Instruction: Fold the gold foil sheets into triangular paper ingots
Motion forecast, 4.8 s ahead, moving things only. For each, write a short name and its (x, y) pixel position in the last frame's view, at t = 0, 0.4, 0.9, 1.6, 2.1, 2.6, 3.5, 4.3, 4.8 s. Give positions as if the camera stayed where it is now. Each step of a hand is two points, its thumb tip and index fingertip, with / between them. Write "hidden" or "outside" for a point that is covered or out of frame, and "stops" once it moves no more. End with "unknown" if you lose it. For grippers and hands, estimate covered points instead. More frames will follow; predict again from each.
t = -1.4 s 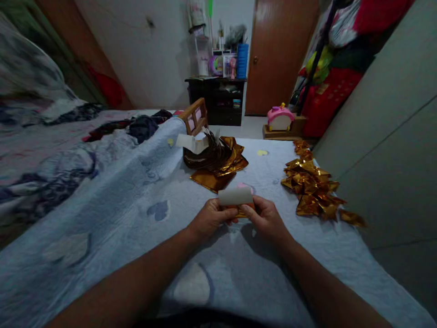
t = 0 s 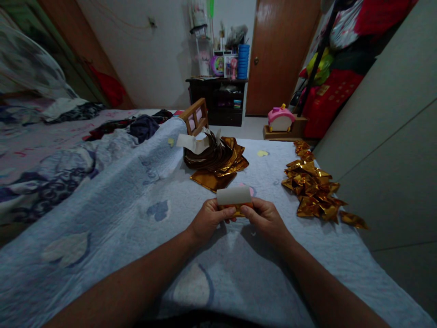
gold foil sheet with white backing: (235, 200) (237, 201) (239, 200) (239, 198) (239, 198) (240, 204) stops
left hand: (238, 210)/(239, 206) (241, 211)/(239, 210) (236, 209)/(230, 213) (231, 202)/(230, 209) (232, 200)/(229, 203) (232, 206)/(233, 197) (234, 213)/(237, 211) (231, 217)/(234, 213) (233, 219)/(235, 214)
right hand: (241, 208)/(238, 213) (240, 207)/(235, 206) (241, 204)/(239, 209) (244, 200)/(242, 205) (247, 199)/(253, 210) (249, 203)/(250, 210) (241, 207)/(243, 208) (250, 209)/(251, 196) (250, 214)/(246, 209)

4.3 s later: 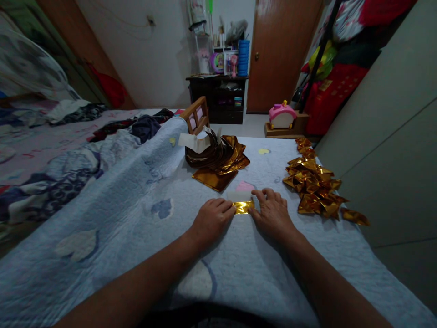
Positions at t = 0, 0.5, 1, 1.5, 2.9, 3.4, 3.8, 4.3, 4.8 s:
left hand: (232, 214)/(236, 211) (234, 216)/(236, 212) (238, 208)/(237, 209) (227, 203)/(230, 204) (239, 217)/(244, 216) (242, 218)/(241, 218) (241, 216)/(242, 217) (239, 216)/(241, 216) (239, 214)/(239, 215)
right hand: (251, 207)/(252, 193) (252, 212)/(247, 206) (241, 209)/(238, 210) (254, 203)/(247, 203) (243, 212)/(242, 214) (259, 206)/(253, 209) (244, 221)/(244, 219) (248, 216)/(247, 220) (246, 212)/(247, 218)

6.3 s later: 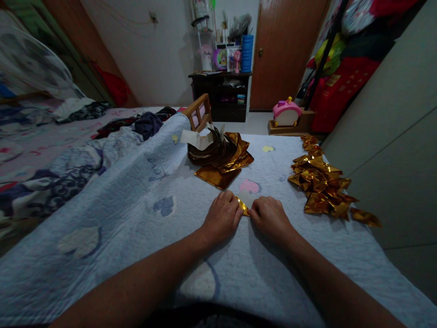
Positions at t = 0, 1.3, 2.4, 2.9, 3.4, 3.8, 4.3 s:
left hand: (241, 209)/(239, 212) (242, 211)/(244, 209) (238, 220)/(240, 224) (236, 219)/(239, 224) (238, 217)/(239, 215) stops
right hand: (251, 208)/(254, 215) (250, 208)/(254, 213) (249, 208)/(247, 208) (248, 209)/(248, 208) (248, 208)/(249, 208) (249, 212)/(247, 210) (248, 212)/(247, 214)

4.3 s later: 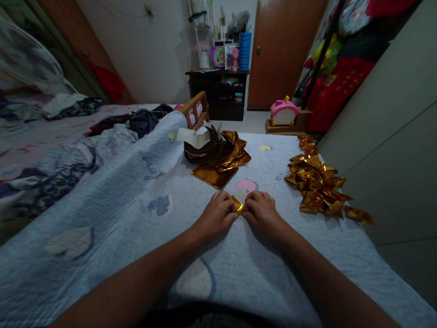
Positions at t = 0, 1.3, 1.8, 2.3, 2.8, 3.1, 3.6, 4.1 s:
gold foil sheet with white backing: (239, 205) (241, 204) (238, 205) (236, 204) (240, 205) (240, 204) (241, 201) (243, 196)
left hand: (235, 214)/(235, 216) (239, 212)/(242, 211) (235, 219)/(237, 220) (235, 220)/(237, 221) (232, 220)/(233, 225) (237, 219)/(235, 223) (237, 214)/(236, 216) (236, 210)/(232, 207)
right hand: (244, 211)/(244, 213) (245, 206)/(246, 209) (245, 206)/(244, 207) (242, 209)/(246, 207) (252, 209)/(251, 202) (248, 204)/(250, 197) (244, 208)/(246, 203) (244, 206)/(245, 183)

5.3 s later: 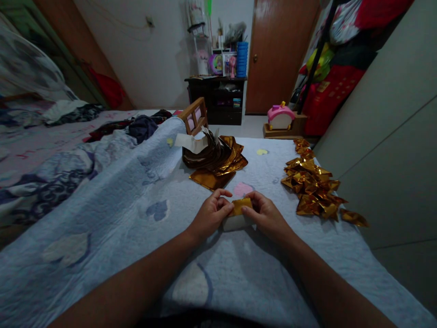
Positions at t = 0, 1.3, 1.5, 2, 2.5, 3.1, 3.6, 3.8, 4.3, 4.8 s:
left hand: (236, 204)/(232, 198) (237, 220)/(242, 216) (237, 220)/(242, 215) (239, 216)/(244, 212) (239, 216)/(244, 210) (238, 217)/(244, 211) (238, 217)/(242, 212) stops
right hand: (241, 209)/(243, 204) (245, 205)/(243, 208) (245, 209)/(240, 210) (244, 212)/(238, 213) (244, 213)/(237, 212) (243, 213)/(238, 215) (245, 211)/(241, 215) (247, 211)/(242, 214) (255, 213)/(244, 217) (246, 210)/(246, 210)

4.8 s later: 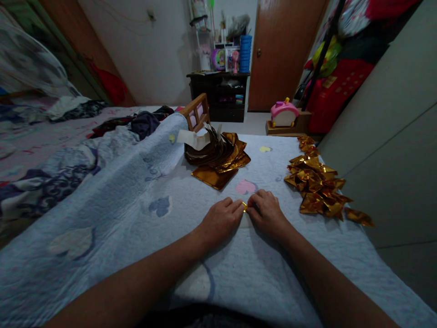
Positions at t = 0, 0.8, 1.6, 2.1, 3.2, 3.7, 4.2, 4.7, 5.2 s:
left hand: (240, 214)/(244, 212) (241, 216)/(243, 214) (242, 217)/(245, 213) (242, 217)/(247, 211) (243, 210)/(242, 210) (244, 211)/(238, 219) (243, 217)/(236, 225) (246, 215)/(238, 221) (239, 201)/(233, 198)
right hand: (249, 207)/(248, 207) (247, 203)/(249, 205) (252, 205)/(251, 199) (258, 206)/(252, 200) (245, 207)/(245, 209) (244, 206)/(245, 212) (243, 207)/(246, 213) (246, 203)/(246, 210) (244, 210)/(247, 200)

